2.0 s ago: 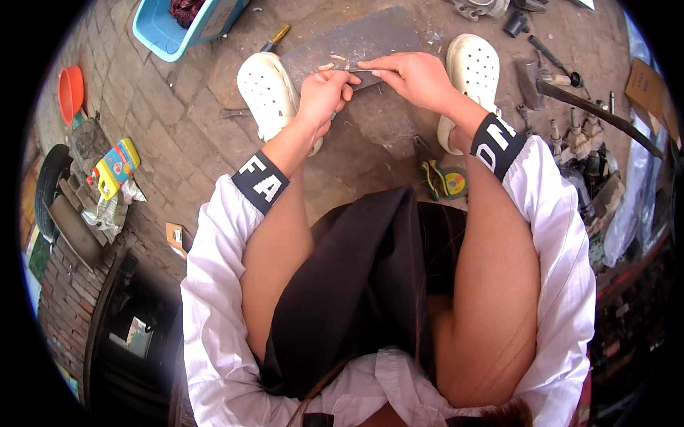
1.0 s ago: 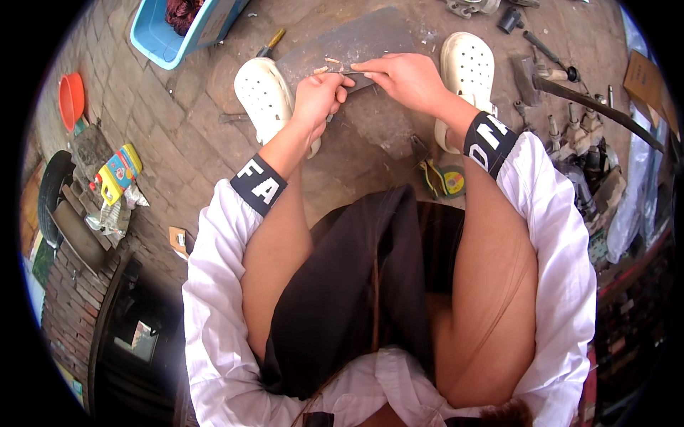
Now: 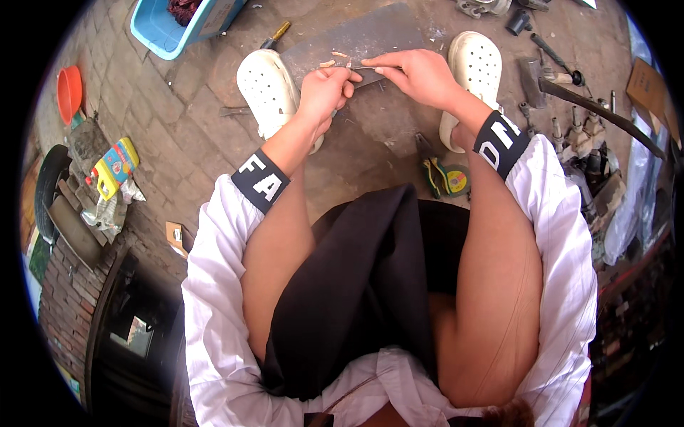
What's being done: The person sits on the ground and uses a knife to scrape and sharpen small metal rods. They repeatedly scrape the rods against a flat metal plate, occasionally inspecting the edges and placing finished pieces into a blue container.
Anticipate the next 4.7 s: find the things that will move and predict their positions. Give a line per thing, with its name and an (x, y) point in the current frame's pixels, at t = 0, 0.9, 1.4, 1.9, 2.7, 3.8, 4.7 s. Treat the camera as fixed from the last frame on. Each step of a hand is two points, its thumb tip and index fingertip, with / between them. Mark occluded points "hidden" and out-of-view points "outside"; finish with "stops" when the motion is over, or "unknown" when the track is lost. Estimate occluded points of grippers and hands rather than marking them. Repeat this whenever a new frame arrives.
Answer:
metal knife blade: (369, 68) (404, 47) (388, 59) (393, 51) (385, 58) (373, 77) (374, 77)
small metal rod: (348, 66) (352, 69) (375, 88) (374, 70) (366, 81) (355, 73) (354, 74)
left hand: (348, 74)/(359, 80) (350, 79)/(360, 87) (367, 94)/(371, 106) (379, 79)/(386, 94) (359, 87)/(357, 101) (355, 80)/(366, 88) (354, 82)/(364, 89)
right hand: (384, 70)/(371, 64) (391, 59)/(389, 47) (383, 85)/(385, 84) (383, 70)/(382, 78) (376, 75)/(377, 69) (391, 79)/(372, 71) (392, 81)/(372, 71)

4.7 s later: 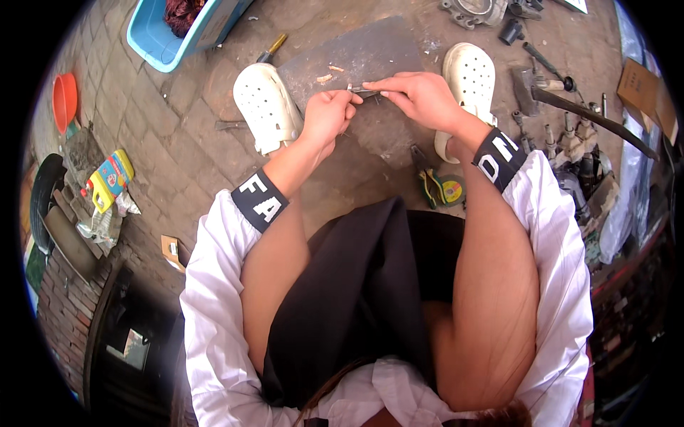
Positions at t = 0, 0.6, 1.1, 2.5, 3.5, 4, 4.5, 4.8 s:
metal knife blade: (370, 91) (367, 87) (368, 91) (363, 86) (391, 69) (399, 64) stops
small metal rod: (349, 88) (348, 89) (348, 88) (346, 86) (384, 110) (383, 99) stops
left hand: (350, 95)/(359, 102) (348, 95)/(357, 101) (349, 96)/(358, 101) (347, 93)/(356, 99) (380, 118)/(391, 137) (373, 108)/(398, 112) (372, 115)/(399, 117) (365, 112)/(396, 105)
right hand: (387, 94)/(368, 84) (384, 91)/(365, 81) (387, 96)/(369, 86) (390, 92)/(368, 82) (386, 94)/(388, 115) (389, 83)/(393, 91) (385, 90)/(390, 94) (386, 87)/(394, 86)

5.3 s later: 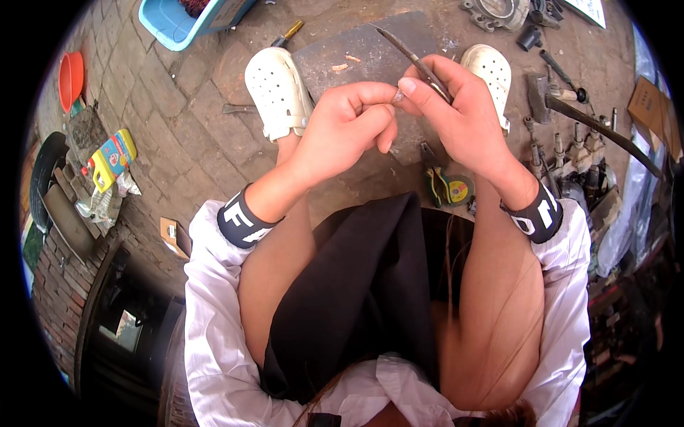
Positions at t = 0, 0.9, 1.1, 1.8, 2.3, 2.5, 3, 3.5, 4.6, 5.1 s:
metal knife blade: (417, 63) (412, 66) (418, 59) (382, 86) (381, 84) (380, 84) (388, 70) (376, 78) stops
small metal rod: (398, 97) (394, 98) (398, 89) (360, 79) stops
left hand: (386, 106)/(412, 103) (389, 102)/(404, 112) (395, 99)/(411, 112) (357, 87)/(373, 94) stops
right hand: (404, 84)/(410, 86) (402, 84)/(408, 85) (404, 75)/(406, 82) (401, 95)/(383, 80) (401, 91)/(379, 77) (405, 93)/(379, 78) (399, 79)/(386, 63) (386, 79)/(400, 76) stops

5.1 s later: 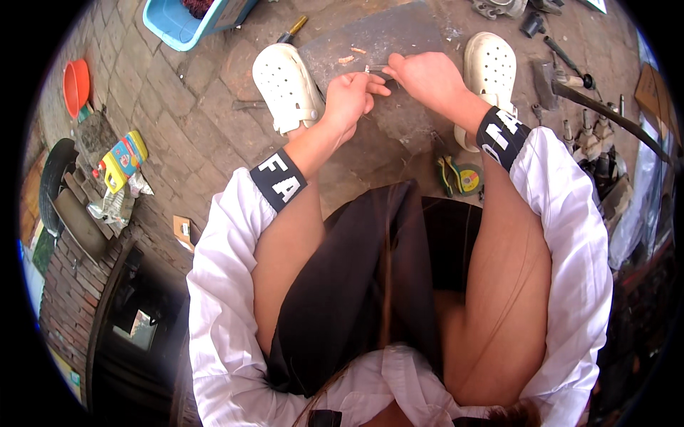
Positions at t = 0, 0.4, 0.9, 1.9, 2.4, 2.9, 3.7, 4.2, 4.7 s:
metal knife blade: (381, 68) (387, 54) (459, 42) (460, 40) (413, 49) (425, 46) (420, 62) (417, 61) (393, 72)
small metal rod: (358, 50) (358, 50) (358, 50) (358, 50) (378, 50) (387, 68) (393, 80) (389, 75) (367, 70)
left hand: (366, 78)/(382, 82) (366, 78)/(381, 85) outside (343, 70)/(341, 58) (369, 60)/(366, 51) (382, 77)/(376, 60) (384, 84)/(388, 81) (383, 82)/(392, 87) (365, 78)/(376, 81)
right hand: (390, 74)/(407, 71) (395, 60)/(410, 66) (458, 50)/(464, 61) (456, 48)/(457, 58) (409, 59)/(405, 74) (404, 67)/(408, 74) (403, 79)/(413, 72) (406, 72)/(405, 67) (408, 80)/(399, 65)

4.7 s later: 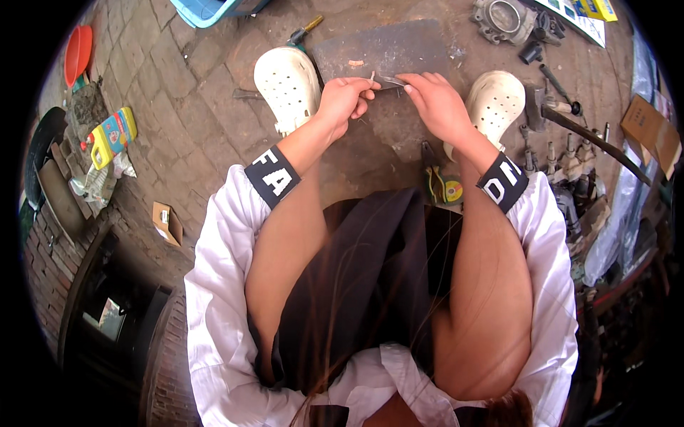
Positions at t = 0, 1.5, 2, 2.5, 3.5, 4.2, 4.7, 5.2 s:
metal knife blade: (397, 81) (399, 71) (417, 70) (404, 85) (385, 81) stops
small metal rod: (372, 76) (376, 78) (394, 86) (402, 69) (367, 72) stops
left hand: (369, 83)/(379, 87) (373, 84)/(381, 89) (391, 90)/(398, 96) (402, 75)/(412, 78) (363, 79)/(372, 84) stops
right hand: (410, 90)/(403, 75) (404, 77)/(401, 70) (401, 82)/(399, 90) (407, 95)/(388, 92) (405, 91)/(388, 76) (404, 97)/(388, 80) (413, 101)/(386, 79) (408, 98)/(391, 80)

